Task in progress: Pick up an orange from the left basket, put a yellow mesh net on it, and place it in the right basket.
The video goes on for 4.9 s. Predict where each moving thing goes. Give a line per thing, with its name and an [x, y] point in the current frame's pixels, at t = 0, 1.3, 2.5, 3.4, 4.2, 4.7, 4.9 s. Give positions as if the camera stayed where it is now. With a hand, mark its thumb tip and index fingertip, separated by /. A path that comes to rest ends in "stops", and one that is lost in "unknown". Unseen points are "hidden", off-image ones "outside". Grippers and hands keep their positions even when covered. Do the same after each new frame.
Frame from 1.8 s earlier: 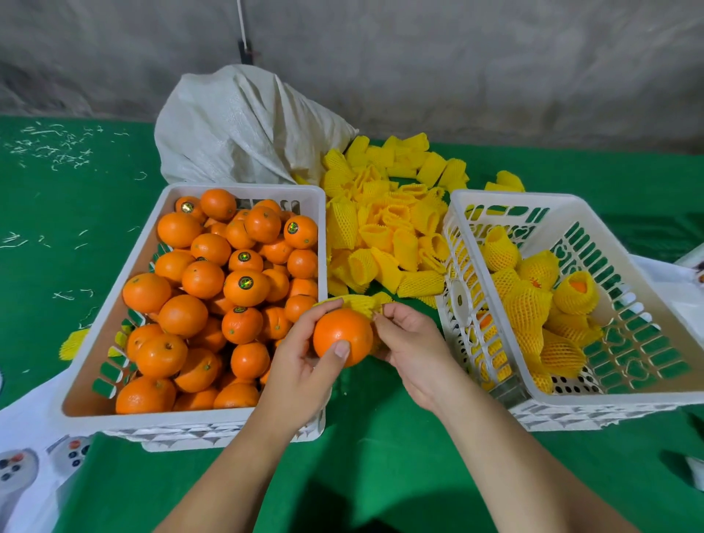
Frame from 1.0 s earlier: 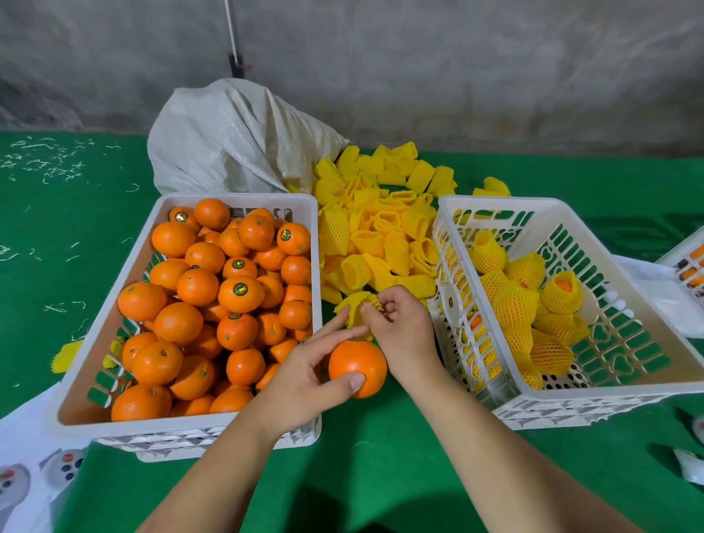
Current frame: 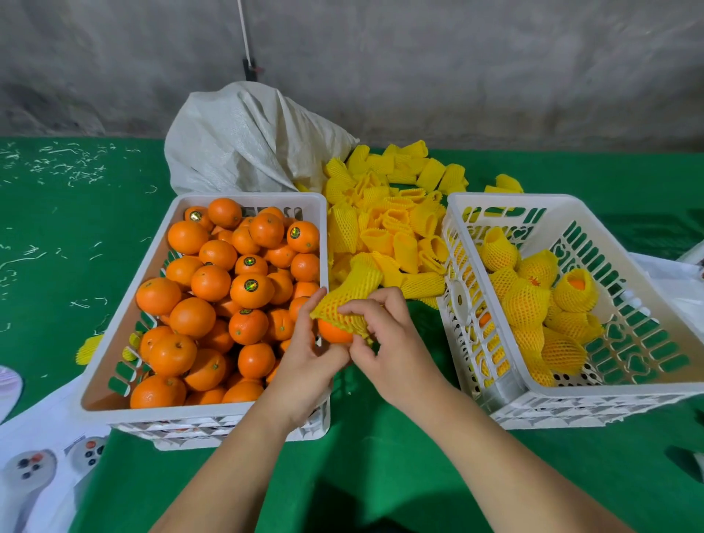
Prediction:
orange: hidden [285, 377] hidden hidden [339, 317] [377, 335] [355, 311]
yellow mesh net: hidden hidden [378, 311] [376, 319] [359, 290] [369, 287] [365, 279]
left hand: [350, 341]/[334, 294] [363, 331]/[342, 296] [294, 389]/[307, 350] [291, 381]/[315, 361] [340, 315]/[331, 299] [377, 331]/[383, 312] [359, 309]/[354, 294]
right hand: [356, 337]/[344, 308] [321, 342]/[347, 291] [387, 371]/[378, 333] [380, 340]/[380, 324] [377, 300]/[372, 300] [376, 318]/[381, 312] [383, 305]/[387, 303]

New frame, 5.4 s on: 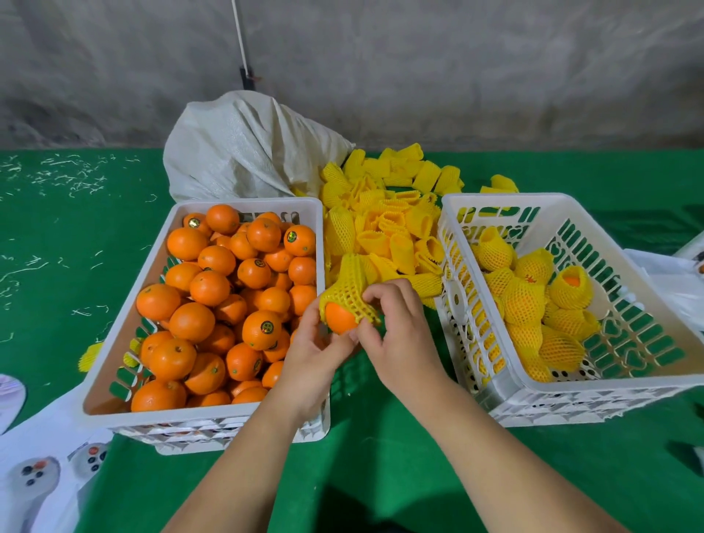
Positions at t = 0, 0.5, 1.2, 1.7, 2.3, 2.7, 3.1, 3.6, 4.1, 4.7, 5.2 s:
orange: [344, 311] [340, 307] [353, 310] [364, 316] [399, 303] [488, 338] [571, 371] stops
yellow mesh net: [351, 291] [343, 295] [353, 308] [361, 313] [398, 300] [489, 337] [571, 370] stops
orange with sticker: [262, 330] [262, 330] [262, 330] [262, 330] [262, 330] [266, 330] [334, 292] [354, 309] [352, 306] [325, 304] [349, 340]
yellow mesh net: [424, 286] [424, 286] [424, 286] [424, 286] [424, 286] [424, 286] [424, 286] [424, 286] [399, 290] [355, 312] [359, 290]
left hand: [358, 324]/[345, 291] [339, 314]/[333, 300] [338, 313]/[350, 298] [316, 319]/[321, 301] [363, 338]/[361, 322] [277, 351]/[264, 306] [352, 312]/[322, 272] [367, 340]/[358, 289] [368, 334]/[358, 286] [330, 313]/[316, 283] [341, 336]/[360, 309]
right hand: [362, 319]/[366, 298] [363, 326]/[364, 302] [337, 317]/[343, 300] [341, 333]/[368, 304] [388, 305]/[400, 279] [487, 297]/[540, 271] [426, 323]/[434, 282] [423, 291]/[434, 275] [402, 273]/[405, 269] [350, 314]/[357, 313] [373, 304]/[374, 296]

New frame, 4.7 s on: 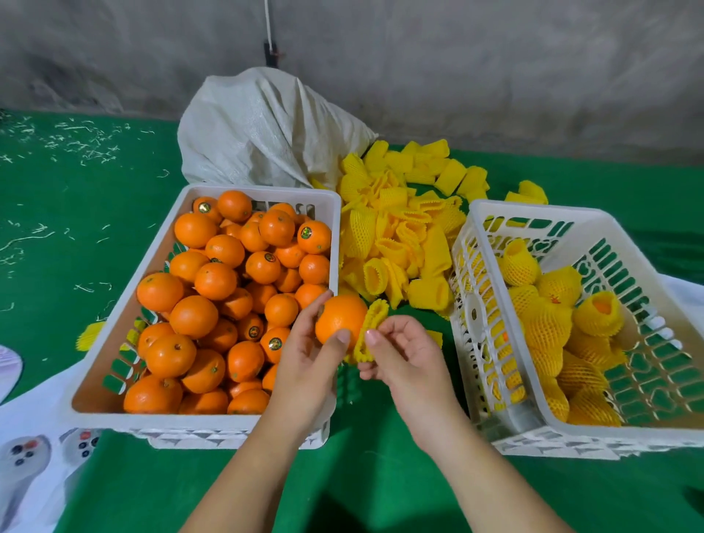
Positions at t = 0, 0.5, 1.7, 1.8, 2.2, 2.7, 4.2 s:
orange with sticker: [341, 321] [367, 367] [362, 337] [363, 333] [361, 342] [350, 335] [552, 312]
yellow mesh net: [371, 329] [377, 306] [359, 310] [362, 307] [367, 322] [352, 315] [548, 306]
left hand: [344, 329]/[331, 292] [357, 363]/[377, 326] [369, 359]/[343, 301] [373, 351]/[349, 301] [361, 338]/[351, 315] [358, 339]/[333, 307] [292, 374]/[291, 340]
right hand: [367, 334]/[374, 331] [391, 320]/[393, 312] [385, 348]/[388, 322] [395, 336]/[391, 315] [401, 333]/[395, 329] [388, 337]/[380, 325] [514, 309]/[582, 301]

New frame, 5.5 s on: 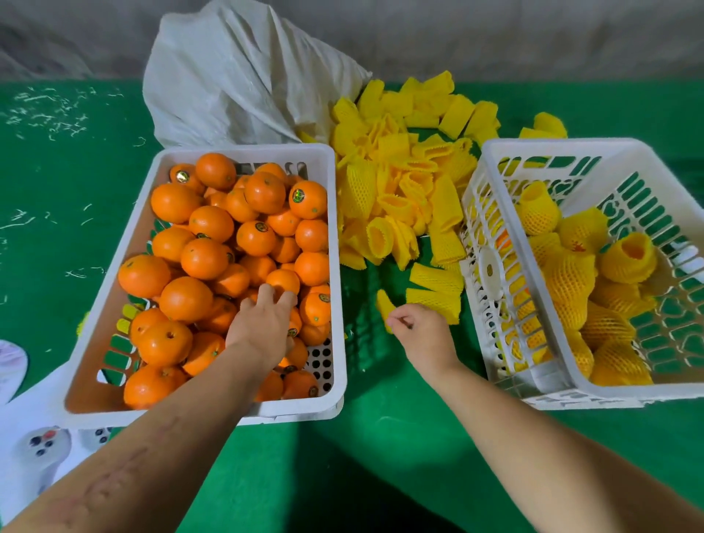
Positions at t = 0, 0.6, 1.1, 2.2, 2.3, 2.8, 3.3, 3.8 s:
orange with sticker: hidden [342, 312] [369, 344] [355, 326] [364, 325] [356, 320] [359, 312] [380, 336]
yellow mesh net: [386, 309] [422, 324] [398, 320] [382, 313] [377, 313] [381, 301] [381, 303] [402, 329]
left hand: [290, 337]/[292, 292] [358, 324]/[344, 280] [383, 370]/[379, 303] [380, 351]/[358, 288] [387, 345]/[363, 292] [366, 323]/[352, 290] [376, 329]/[354, 294] [403, 349]/[369, 295]
right hand: [390, 321]/[390, 320] [397, 311]/[410, 328] [406, 299]/[400, 295] [378, 340]/[375, 318] [394, 323]/[386, 305] [400, 315]/[395, 300] [415, 308]/[406, 292] [411, 322]/[405, 307]

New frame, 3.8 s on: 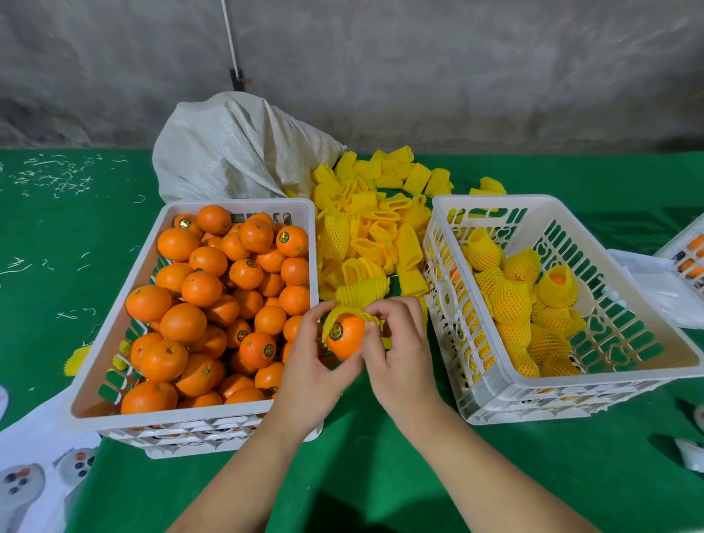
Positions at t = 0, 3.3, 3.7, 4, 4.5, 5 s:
orange with sticker: hidden hidden [278, 361] [318, 319] [347, 336] [340, 329]
yellow mesh net: [399, 324] [399, 324] [396, 331] [370, 342] [375, 315] [374, 328]
left hand: [366, 343]/[341, 305] [297, 387]/[299, 379] [289, 369]/[274, 340] [332, 328]/[313, 308] [342, 322]/[351, 317] [333, 316]/[344, 323]
right hand: [372, 321]/[368, 311] [395, 356]/[391, 338] [405, 365]/[402, 349] [376, 344]/[371, 328] [379, 308]/[364, 298] [378, 322]/[373, 299]

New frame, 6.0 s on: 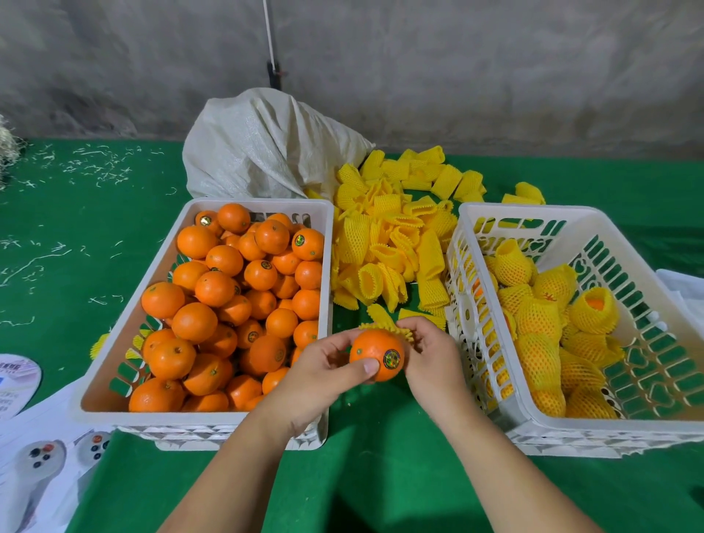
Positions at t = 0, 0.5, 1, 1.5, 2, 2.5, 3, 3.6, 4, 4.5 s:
orange with sticker: [377, 354] [368, 345] [350, 333] [345, 328] [387, 345] [544, 317] [537, 319] stops
yellow mesh net: [386, 323] [372, 311] [348, 314] [346, 319] [387, 347] [544, 315] [537, 319] stops
orange with sticker: hidden hidden hidden hidden hidden hidden [271, 346] [364, 341] [369, 345] [356, 352]
yellow mesh net: [424, 318] [424, 318] [424, 318] [424, 318] [424, 318] [424, 318] [424, 318] [406, 312] [378, 312] [390, 339]
left hand: [381, 359]/[379, 331] [392, 355]/[363, 311] [344, 323]/[354, 318] [345, 324]/[360, 312] [401, 377]/[385, 315] [293, 390]/[281, 353] [285, 358]/[265, 326] [382, 364]/[366, 310] [382, 357]/[370, 314] [358, 331]/[364, 321]
right hand: [391, 341]/[392, 331] [388, 327]/[384, 318] [377, 338]/[373, 312] [383, 344]/[378, 334] [365, 350]/[381, 314] [496, 318]/[572, 298] [429, 350]/[437, 308] [417, 338]/[423, 323] [394, 332]/[386, 321] [393, 322]/[384, 321]

